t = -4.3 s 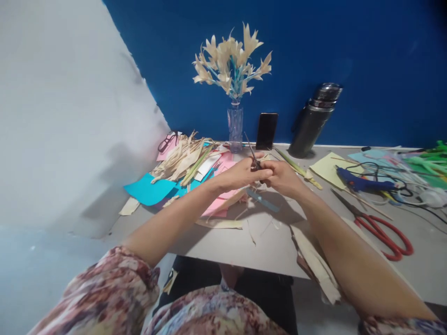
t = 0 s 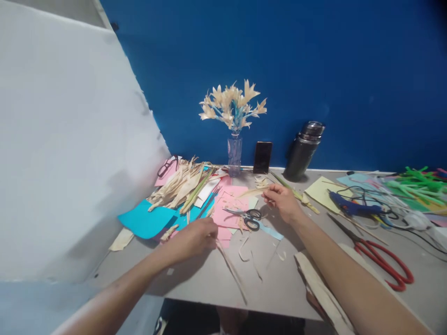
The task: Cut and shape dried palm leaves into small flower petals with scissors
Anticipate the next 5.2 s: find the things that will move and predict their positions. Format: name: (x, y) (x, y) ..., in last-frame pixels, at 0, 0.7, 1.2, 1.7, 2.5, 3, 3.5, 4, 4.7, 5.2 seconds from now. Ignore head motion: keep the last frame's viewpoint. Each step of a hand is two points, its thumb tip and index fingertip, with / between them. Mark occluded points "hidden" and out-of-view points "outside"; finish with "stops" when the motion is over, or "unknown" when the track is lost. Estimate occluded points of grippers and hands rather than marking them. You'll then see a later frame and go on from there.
tapered dried palm leaf strip: (254, 192) (252, 199) (250, 208) (249, 206) (252, 209) (253, 204) (255, 204) (253, 205) (257, 201) (256, 206)
right hand: (263, 190)/(266, 192) (255, 203)/(253, 200) (252, 209)/(254, 215) (255, 205)/(255, 208) (257, 203)/(255, 206) (261, 201)/(254, 194) (267, 201)/(262, 202) (257, 203)/(257, 208) (270, 195)/(265, 197) (263, 202)/(258, 205)

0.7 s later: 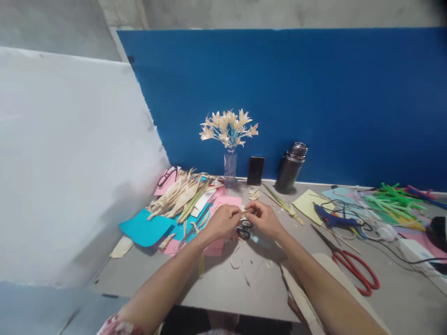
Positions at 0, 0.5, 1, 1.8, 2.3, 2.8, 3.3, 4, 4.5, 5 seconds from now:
left hand: (241, 217)/(241, 227) (239, 222)/(238, 225) (238, 217)/(235, 223) (243, 223)/(237, 230) (243, 221)/(237, 231) (244, 223)/(239, 232) (245, 221)/(239, 232) (243, 221)/(238, 232) (245, 223)/(240, 233) (246, 224)/(240, 233)
right hand: (246, 217)/(245, 214) (244, 222)/(246, 227) (247, 218)/(247, 221) (249, 217)/(247, 219) (252, 215)/(247, 208) (258, 215)/(254, 216) (249, 216)/(249, 221) (261, 209)/(257, 211) (254, 216)/(250, 218) (254, 219)/(248, 220)

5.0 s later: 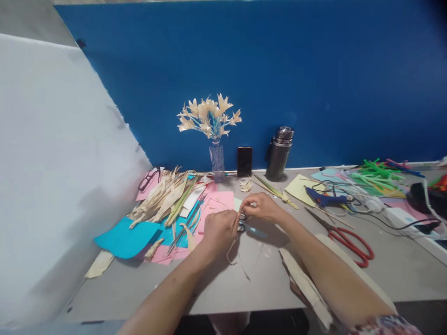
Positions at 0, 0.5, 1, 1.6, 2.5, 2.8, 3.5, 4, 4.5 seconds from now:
small black-handled scissors: (241, 223) (241, 223) (241, 223) (241, 223) (241, 223) (241, 223) (241, 223) (241, 223) (233, 218)
tapered dried palm leaf strip: (240, 212) (240, 209) (236, 208) (242, 199) (243, 204) (242, 199) (241, 200) (234, 193) (221, 186)
left hand: (238, 215)/(234, 226) (238, 213)/(233, 225) (231, 211)/(234, 207) (241, 208)/(237, 213) (245, 220)/(240, 218) (244, 215)/(236, 214) (231, 207)/(224, 206) (235, 205)/(229, 208) (221, 198)/(217, 199)
right hand: (247, 209)/(241, 211) (248, 208)/(241, 207) (244, 196)/(243, 204) (238, 207)/(237, 199) (244, 194)/(246, 198) (237, 201)/(244, 206) (249, 186)/(253, 194) (245, 193)/(245, 201) (241, 223)/(241, 222)

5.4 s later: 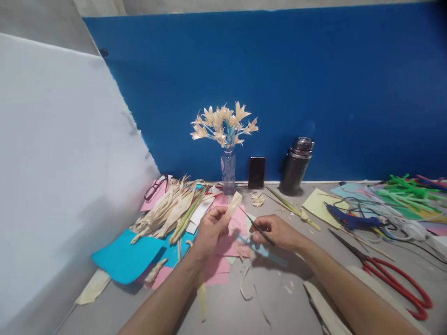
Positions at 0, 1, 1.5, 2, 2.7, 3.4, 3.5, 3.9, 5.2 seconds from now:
small black-handled scissors: (256, 227) (252, 241) (258, 217) (260, 222) (265, 217) (257, 222) (256, 224) (259, 223) (261, 218)
tapered dried palm leaf strip: (233, 205) (231, 238) (243, 232) (251, 237) (246, 230) (245, 237) (245, 236) (246, 233) (251, 235)
left hand: (233, 214)/(232, 215) (236, 220)/(232, 224) (243, 223)/(238, 230) (254, 233)/(246, 243) (251, 241)/(245, 238) (251, 246)/(250, 244) (252, 247)/(250, 245) (253, 239)/(249, 242) (255, 240)/(248, 240)
right hand: (251, 239)/(253, 236) (253, 256)/(266, 253) (251, 232)/(247, 224) (252, 238)/(252, 228) (250, 229)/(254, 225) (250, 242)/(252, 233) (250, 244)/(252, 235) (251, 241)/(253, 232) (250, 235)/(253, 225)

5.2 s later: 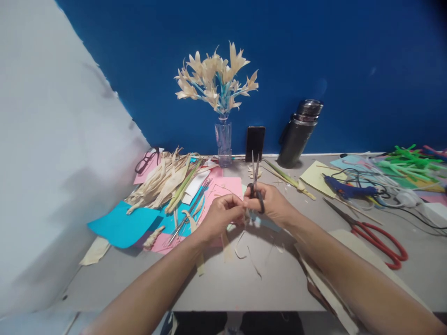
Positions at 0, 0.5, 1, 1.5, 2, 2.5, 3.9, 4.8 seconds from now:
small black-handled scissors: (255, 186) (263, 182) (264, 182) (265, 184) (257, 187) (252, 208) (255, 209) (254, 194)
tapered dried palm leaf strip: (244, 205) (244, 205) (246, 207) (246, 206) (240, 200) (226, 194) (226, 194) (222, 187)
left hand: (248, 209)/(242, 209) (240, 205)/(240, 204) (246, 210)/(240, 213) (236, 206)/(234, 208) (236, 198)/(233, 202) (226, 192)/(223, 195) (226, 192)/(223, 195) (224, 188)/(220, 189)
right hand: (244, 204)/(247, 195) (247, 196)/(253, 194) (254, 195)/(254, 196) (251, 199)/(252, 196) (249, 203)/(250, 204) (252, 225)/(252, 224) (254, 226)/(267, 227) (248, 209)/(257, 216)

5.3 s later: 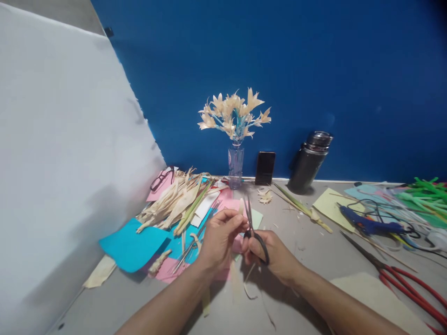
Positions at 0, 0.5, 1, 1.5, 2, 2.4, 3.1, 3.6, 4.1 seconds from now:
small black-handled scissors: (251, 232) (251, 234) (251, 233) (251, 234) (251, 235) (251, 236) (255, 233) (276, 217) (270, 224)
tapered dried palm leaf strip: (241, 208) (244, 212) (245, 213) (244, 213) (243, 213) (242, 212) (240, 215) (256, 233) (251, 230)
left hand: (245, 216)/(240, 219) (247, 219)/(241, 222) (247, 221)/(242, 223) (247, 221)/(241, 224) (246, 220)/(240, 223) (244, 219)/(239, 223) (243, 217)/(240, 223) (257, 227)/(257, 228) (251, 224)/(248, 227)
right hand: (245, 240)/(246, 254) (245, 243)/(249, 262) (245, 243)/(250, 262) (246, 245)/(251, 262) (246, 246)/(251, 263) (246, 249)/(249, 263) (244, 248)/(249, 257) (254, 230)/(259, 222) (249, 235)/(254, 232)

